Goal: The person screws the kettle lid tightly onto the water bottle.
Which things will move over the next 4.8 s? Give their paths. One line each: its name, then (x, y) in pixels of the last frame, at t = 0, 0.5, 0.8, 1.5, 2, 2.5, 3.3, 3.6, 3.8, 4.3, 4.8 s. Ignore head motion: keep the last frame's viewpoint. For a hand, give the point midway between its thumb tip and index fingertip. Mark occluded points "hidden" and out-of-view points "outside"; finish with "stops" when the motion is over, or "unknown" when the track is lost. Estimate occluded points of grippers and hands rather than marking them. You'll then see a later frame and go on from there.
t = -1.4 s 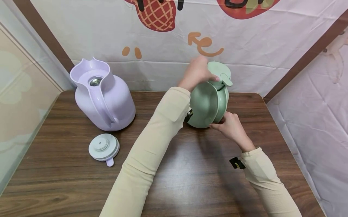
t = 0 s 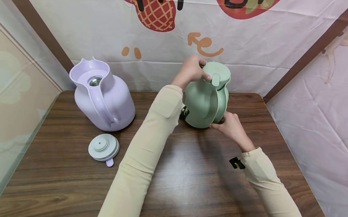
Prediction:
left hand: (200, 76) (199, 74) (204, 76) (200, 76) (199, 73) (194, 68) (203, 74) (206, 75) stops

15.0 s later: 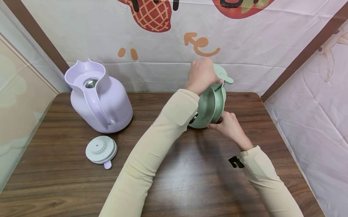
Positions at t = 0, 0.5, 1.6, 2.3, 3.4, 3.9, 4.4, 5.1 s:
green kettle lid: (220, 73) (220, 73) (220, 73) (219, 73) (215, 71) (213, 70) stops
left hand: (210, 78) (210, 77) (208, 77) (208, 78) (219, 79) (218, 82) stops

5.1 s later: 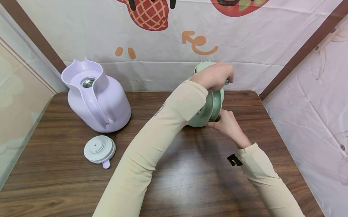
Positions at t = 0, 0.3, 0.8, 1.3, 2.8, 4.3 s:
left hand: (217, 81) (216, 81) (214, 82) (212, 83) (207, 84) (206, 85)

